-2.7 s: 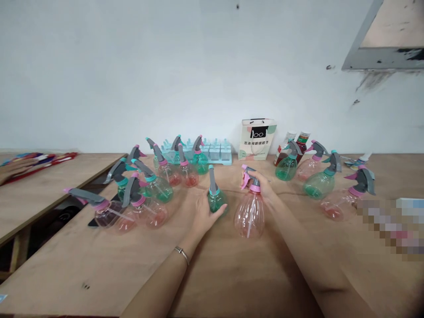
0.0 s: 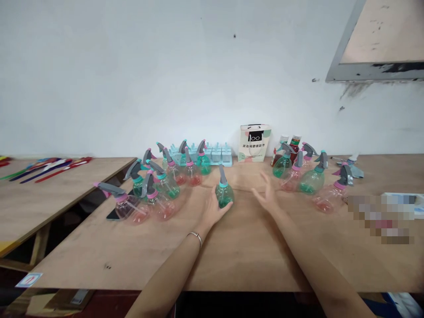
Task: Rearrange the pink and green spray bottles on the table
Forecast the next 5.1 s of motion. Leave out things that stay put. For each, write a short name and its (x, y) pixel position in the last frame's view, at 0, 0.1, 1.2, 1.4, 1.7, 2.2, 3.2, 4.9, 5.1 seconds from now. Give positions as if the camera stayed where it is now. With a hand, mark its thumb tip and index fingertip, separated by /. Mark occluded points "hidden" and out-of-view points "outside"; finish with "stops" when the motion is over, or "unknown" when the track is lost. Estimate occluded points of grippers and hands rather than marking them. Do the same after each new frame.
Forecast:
green spray bottle with teal collar: (224, 190) (230, 194) (249, 203) (247, 203) (246, 203) (244, 203) (246, 200) (303, 187) (303, 187)
pink spray bottle with pink collar: (192, 171) (192, 171) (220, 189) (222, 190) (222, 189) (221, 189) (219, 188) (226, 192) (231, 193)
left hand: (231, 203)/(217, 184) (238, 209)/(223, 188) (227, 193)/(216, 183) (230, 198)/(218, 185) (230, 198)/(218, 184) unknown
right hand: (252, 189)/(261, 172) (230, 194)/(235, 173) (241, 178)/(237, 177) (241, 176)/(239, 176) (240, 175)/(239, 176) (241, 173)/(239, 175) (244, 167)/(242, 172) (215, 181)/(218, 167) (220, 176)/(218, 171)

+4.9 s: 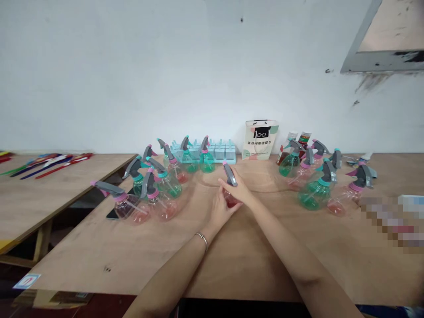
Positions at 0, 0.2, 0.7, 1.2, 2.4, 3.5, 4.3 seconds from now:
pink spray bottle with pink collar: (231, 192) (236, 193) (242, 203) (246, 203) (245, 205) (260, 182) (272, 159)
green spray bottle with pink collar: (207, 159) (207, 159) (206, 159) (210, 185) (212, 192) stops
left hand: (241, 205)/(226, 184) (239, 205)/(228, 186) (211, 156)/(202, 150) (216, 186)/(208, 179) (219, 196)/(207, 180) (219, 197)/(208, 180) (219, 197)/(208, 183)
right hand: (219, 180)/(222, 165) (224, 175)/(222, 170) (237, 171)/(234, 171) (240, 172)/(237, 172) (239, 166)/(238, 173) (255, 158)/(254, 160) (262, 167)/(280, 163)

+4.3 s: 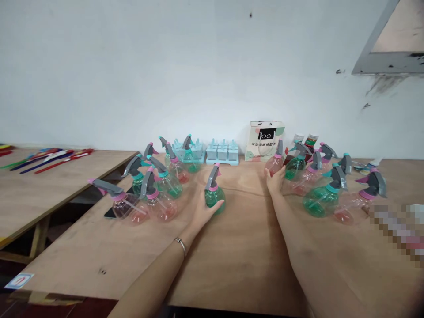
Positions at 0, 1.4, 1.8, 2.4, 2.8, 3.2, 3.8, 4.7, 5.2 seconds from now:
green spray bottle with pink collar: (214, 194) (259, 210) (258, 203) (255, 211) (249, 208) (249, 209) (251, 209) (283, 179) (284, 176)
pink spray bottle with pink collar: (159, 202) (159, 202) (159, 202) (190, 202) (204, 200) (204, 201) (204, 200) (204, 201) (208, 194)
left hand: (221, 199)/(210, 185) (240, 222)/(241, 203) unknown
right hand: (265, 169)/(284, 166) (240, 190)/(234, 180) (251, 176)/(246, 170) (252, 173)/(248, 174) (250, 173)/(245, 172) (248, 174)/(244, 174) (248, 173)/(245, 176) (278, 174)/(290, 168) (277, 177)/(294, 169)

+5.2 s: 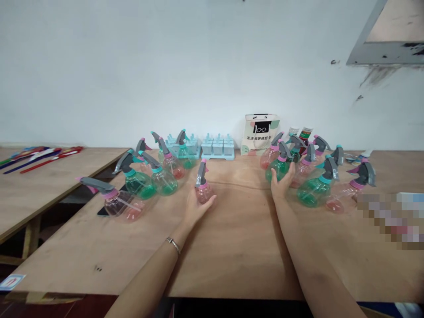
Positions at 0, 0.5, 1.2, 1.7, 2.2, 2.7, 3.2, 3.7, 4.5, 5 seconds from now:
pink spray bottle with pink collar: (203, 189) (220, 190) (241, 196) (247, 197) (245, 200) (242, 197) (241, 194) (249, 189) (291, 184) (290, 183)
green spray bottle with teal collar: (163, 177) (163, 177) (163, 177) (161, 177) (199, 184) (200, 184) (200, 184) (201, 184) (201, 184) (221, 193)
left hand: (213, 195)/(202, 183) (225, 201)/(214, 182) (201, 190)/(187, 175) (173, 176)/(151, 167) (205, 188)/(193, 174) (205, 188)/(193, 174) (205, 189)/(194, 174) (207, 188)/(196, 174) (208, 189)/(196, 174) (227, 206)/(216, 180)
right hand: (272, 170)/(289, 162) (215, 183)/(220, 159) (234, 169)/(229, 163) (243, 164)/(237, 164) (240, 168)/(236, 168) (238, 162)/(237, 168) (240, 161)/(238, 165) (248, 162)/(248, 163) (292, 163)/(300, 156) (227, 191)/(230, 176)

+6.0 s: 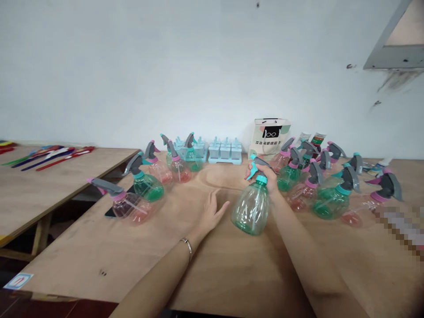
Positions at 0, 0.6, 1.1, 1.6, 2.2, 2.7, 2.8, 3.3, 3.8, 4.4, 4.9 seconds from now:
green spray bottle with teal collar: (252, 204) hidden hidden (279, 211) hidden (268, 178) (266, 175) (263, 165) (259, 159) stops
pink spray bottle with pink collar: (129, 204) (129, 204) (129, 204) (178, 196) (212, 194) (212, 194) (212, 194) (213, 194) (218, 194) (239, 208) (221, 194)
left hand: (226, 203)/(220, 190) (213, 195)/(208, 182) unknown
right hand: (255, 163)/(252, 168) (255, 166)/(249, 167) (260, 166)/(250, 167) (258, 172)/(248, 171) (245, 167)/(241, 168) (255, 169)/(265, 164) (254, 172)/(267, 164) (257, 176)/(260, 174) (250, 177)/(250, 173) (231, 186)/(227, 173) (205, 202)/(217, 163)

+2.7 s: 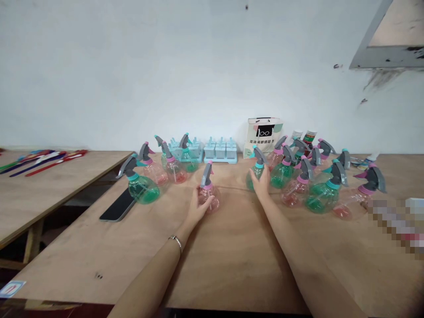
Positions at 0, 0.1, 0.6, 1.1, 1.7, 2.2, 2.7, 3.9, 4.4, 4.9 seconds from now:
green spray bottle with teal collar: (257, 174) (257, 172) (255, 163) (249, 157) stops
pink spray bottle with pink collar: (208, 193) (208, 193) (209, 194) (215, 193) (234, 206) (217, 193) (237, 199) (236, 199) (235, 201) (250, 184)
green spray bottle with teal collar: (140, 185) (140, 185) (140, 185) (140, 185) (140, 185) (140, 185) (140, 185) (193, 189) stops
left hand: (213, 196)/(205, 185) (213, 196)/(205, 185) (213, 196)/(205, 185) (219, 198)/(212, 186) (227, 211)/(231, 196) (226, 204)/(216, 194) (187, 178)/(169, 170) (197, 189)/(184, 180) (200, 190)/(188, 180) (202, 190)/(189, 180)
right hand: (250, 168)/(260, 162) (249, 171)/(262, 163) (253, 174)/(256, 173) (245, 176)/(245, 172) (226, 184)/(222, 172) (200, 200)/(212, 163) (232, 167)/(229, 168) (238, 163)/(238, 171) (233, 168)/(233, 174) (245, 163)/(245, 164)

